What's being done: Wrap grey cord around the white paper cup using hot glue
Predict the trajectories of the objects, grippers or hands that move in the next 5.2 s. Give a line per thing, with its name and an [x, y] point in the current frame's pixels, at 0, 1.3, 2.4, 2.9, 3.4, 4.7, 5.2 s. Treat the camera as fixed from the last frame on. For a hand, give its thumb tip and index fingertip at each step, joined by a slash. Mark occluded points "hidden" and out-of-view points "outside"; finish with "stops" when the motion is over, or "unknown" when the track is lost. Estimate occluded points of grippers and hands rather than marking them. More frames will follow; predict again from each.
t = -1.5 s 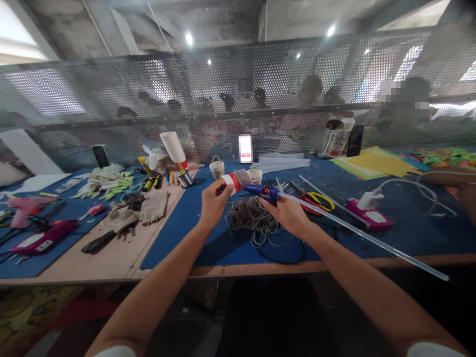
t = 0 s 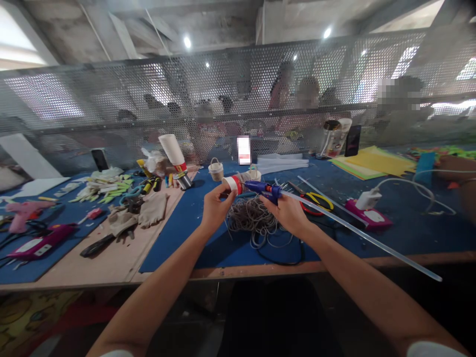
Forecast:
white paper cup with red band: [234, 184] [237, 186] [234, 182] [234, 184] [239, 185] [253, 205] [252, 205]
blue hot glue gun: [266, 190] [269, 187] [282, 179] [287, 195] [288, 195] hidden hidden
grey cord: [251, 218] [251, 218] [251, 218] [251, 218] [251, 218] [263, 220] [262, 220]
left hand: [236, 191]/[237, 190] [239, 196]/[238, 199] [228, 186]/[230, 187] [229, 187]/[231, 188] [234, 189]/[236, 188] [247, 202]/[246, 205] [245, 202]/[245, 204]
right hand: [262, 199]/[266, 195] [264, 196]/[269, 204] [273, 186]/[277, 191] [282, 184]/[283, 188] [288, 186]/[295, 191] [259, 178]/[261, 178] [261, 177]/[262, 178]

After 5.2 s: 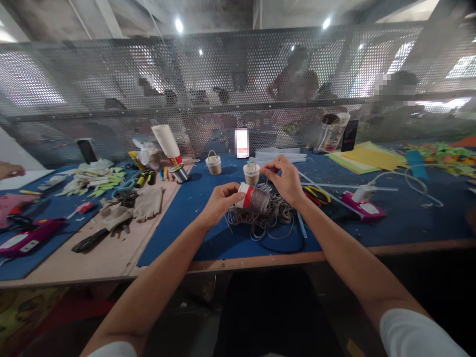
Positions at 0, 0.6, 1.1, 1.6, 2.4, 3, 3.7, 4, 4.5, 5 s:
white paper cup with red band: [253, 198] [253, 197] [253, 197] [253, 197] [254, 198] [253, 197] [253, 197] [251, 197] [246, 180] [243, 181]
left hand: [246, 194]/[245, 197] [246, 195]/[245, 196] [245, 196]/[244, 196] [244, 195]/[244, 197] [245, 198]/[245, 198] [244, 197]/[244, 197] [243, 196]/[244, 196] [243, 193]/[243, 193] [237, 184]/[239, 182] [234, 180]/[237, 183]
right hand: [262, 169]/[262, 171] [260, 172]/[262, 174] [259, 175]/[261, 177] [257, 180]/[259, 182] [257, 179]/[259, 182] [259, 177]/[260, 180] [257, 180]/[258, 182] [255, 185]/[254, 189] [262, 175]/[255, 179] [256, 190]/[254, 172]

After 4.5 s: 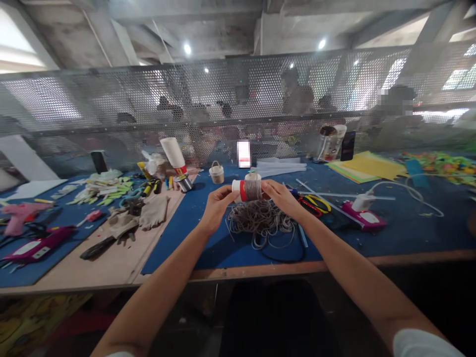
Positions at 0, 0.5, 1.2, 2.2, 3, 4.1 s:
white paper cup with red band: [247, 189] [245, 190] [253, 206] [242, 190] stops
left hand: [239, 193]/[241, 192] [236, 189]/[238, 193] [245, 201]/[243, 207] [234, 190]/[235, 196] [231, 188]/[232, 192] [233, 191]/[234, 196]
right hand: [262, 184]/[256, 188] [257, 199]/[254, 182] [259, 194]/[256, 195] [262, 194]/[262, 196] [273, 179]/[272, 180] [287, 194]/[295, 201]

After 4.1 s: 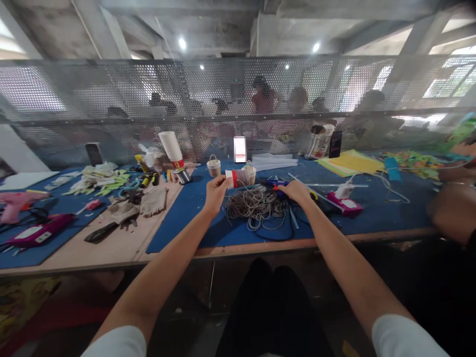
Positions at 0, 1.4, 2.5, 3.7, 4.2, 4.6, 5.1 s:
blue hot glue gun: [281, 188] [277, 159] [264, 172] [258, 182] stops
right hand: [279, 186]/[286, 192] [275, 166]/[277, 168] [256, 176]/[258, 184] [252, 187]/[256, 189] stops

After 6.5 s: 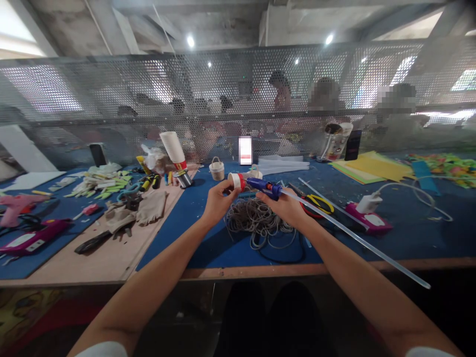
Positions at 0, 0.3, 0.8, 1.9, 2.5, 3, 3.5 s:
left hand: [240, 188]/[242, 187] [241, 190]/[241, 191] [240, 190]/[239, 193] [239, 190]/[237, 196] [239, 188]/[239, 190] [236, 186]/[238, 185] [237, 187]/[239, 186]

